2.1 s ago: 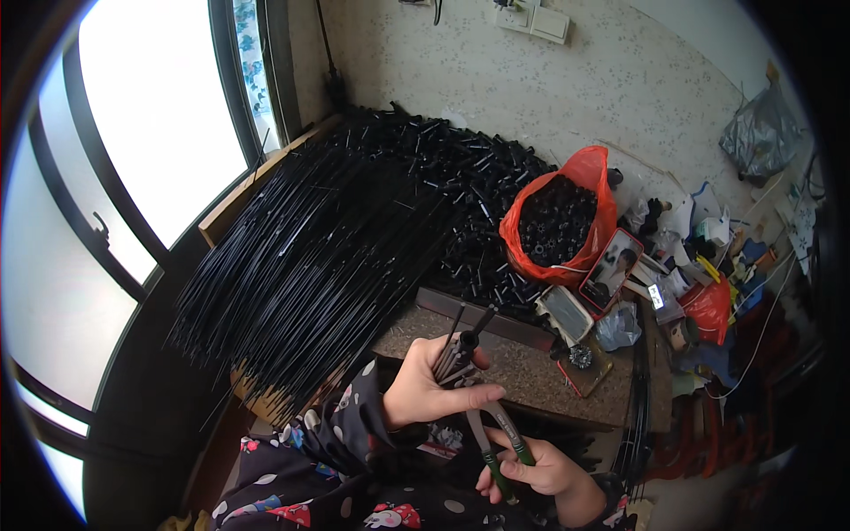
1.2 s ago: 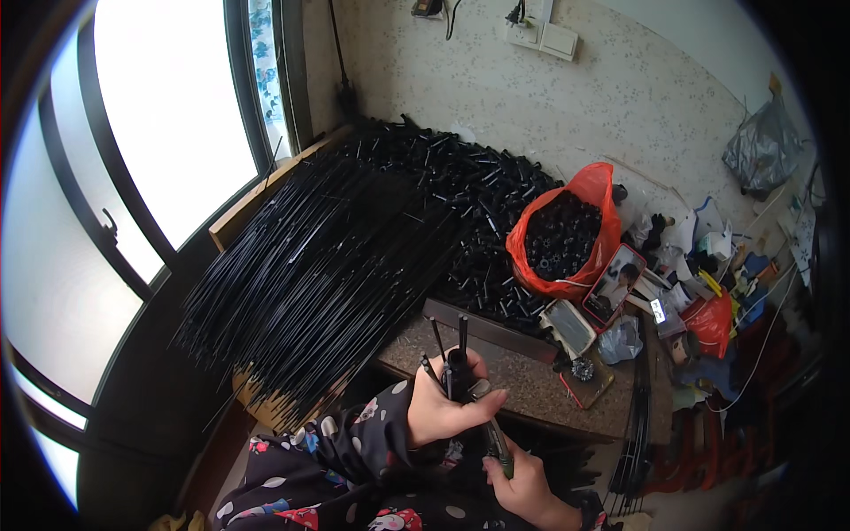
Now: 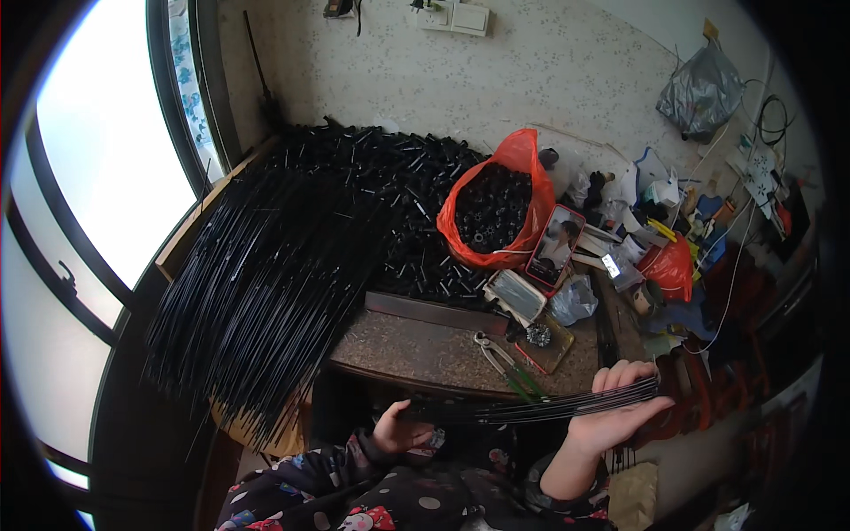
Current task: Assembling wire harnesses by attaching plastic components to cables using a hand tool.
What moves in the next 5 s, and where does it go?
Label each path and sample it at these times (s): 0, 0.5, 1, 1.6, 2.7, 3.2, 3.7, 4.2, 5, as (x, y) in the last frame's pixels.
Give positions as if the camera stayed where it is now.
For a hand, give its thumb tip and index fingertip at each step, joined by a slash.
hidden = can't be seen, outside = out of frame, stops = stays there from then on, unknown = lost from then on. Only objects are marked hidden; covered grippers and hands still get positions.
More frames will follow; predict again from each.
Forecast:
black rib bundle with plastic hub: (538, 409) (476, 378) (496, 354) (504, 357) (433, 412) (435, 410) (471, 384) (455, 402) (430, 411)
round black plastic cap: hidden hidden hidden hidden (449, 374) (459, 389) (483, 356) (469, 373) (436, 372)
left hand: (408, 403)/(428, 411) (480, 386)/(478, 359) (482, 263)/(483, 249) (471, 229)/(471, 228) (436, 375)/(447, 362) (449, 388)/(462, 380) (468, 366)/(465, 359) (472, 382)/(471, 365) (430, 373)/(452, 378)
right hand: (672, 397)/(641, 366) (486, 377)/(487, 361) (522, 319)/(515, 313) (532, 330)/(524, 323) (461, 388)/(464, 373) (467, 400)/(454, 370) (490, 365)/(489, 344) (472, 382)/(478, 367) (450, 390)/(465, 371)

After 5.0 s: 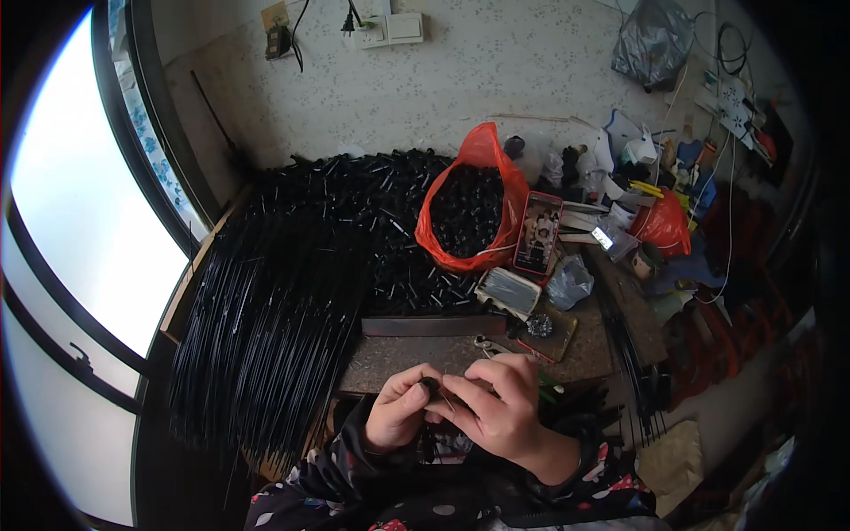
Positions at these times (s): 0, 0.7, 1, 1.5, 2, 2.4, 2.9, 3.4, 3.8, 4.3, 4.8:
green-handled pincers: (499, 350) (504, 364) (477, 380) (450, 420) (442, 423) (469, 405) (459, 405) (468, 416) (530, 306) (512, 306) (558, 288)
black rib bundle with plastic hub: (428, 425) (437, 412) (386, 385) (376, 402) (379, 390) (388, 378) (388, 381) (424, 382) (413, 384) (416, 379) (439, 401)
round black plastic cap: (428, 386) (437, 403) (423, 396) (398, 384) (369, 369) (385, 364) (386, 367) (423, 369) (409, 373) (414, 369) (438, 389)
left hand: (419, 388)/(447, 389) (462, 410)/(463, 411) (368, 339)/(412, 322) (362, 359)/(402, 340) (388, 360)/(406, 343) (433, 395)/(418, 337) (438, 405)/(422, 338) (459, 377)/(449, 344) (454, 379)/(437, 338) (455, 375)/(444, 341) (476, 403)/(473, 361)
right hand: (445, 401)/(452, 381) (526, 405)/(521, 379) (496, 439)/(502, 429) (507, 435)/(497, 445) (466, 457)/(460, 463) (491, 427)/(488, 407) (473, 433)/(472, 403) (466, 454)/(458, 447) (534, 335)/(540, 329) (535, 330)/(538, 318) (519, 328)/(530, 322)

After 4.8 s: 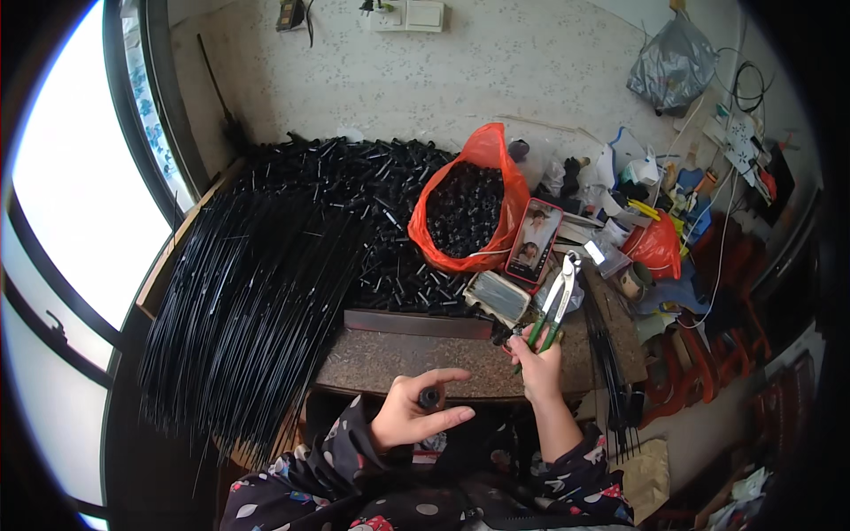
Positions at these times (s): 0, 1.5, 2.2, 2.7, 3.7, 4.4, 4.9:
green-handled pincers: (555, 303) (448, 433) (438, 428) (476, 370) stops
black rib bundle with plastic hub: (428, 409) (398, 395) (384, 397) (385, 418) (606, 330) (614, 366) (614, 366)
round black plastic cap: (428, 397) (398, 382) (384, 384) (381, 407) hidden hidden hidden
left hand: (467, 414)/(467, 371) (443, 396)/(436, 374) (433, 387)/(419, 358) (417, 403)/(427, 388) (391, 364)/(389, 359) (287, 325)/(282, 320) (283, 319)/(268, 314)
right hand: (512, 339)/(523, 333) (476, 459)/(452, 442) (450, 455)/(447, 421) (480, 391)/(499, 381) (611, 365)/(620, 349) (545, 393)/(554, 371) (471, 393)/(476, 374)

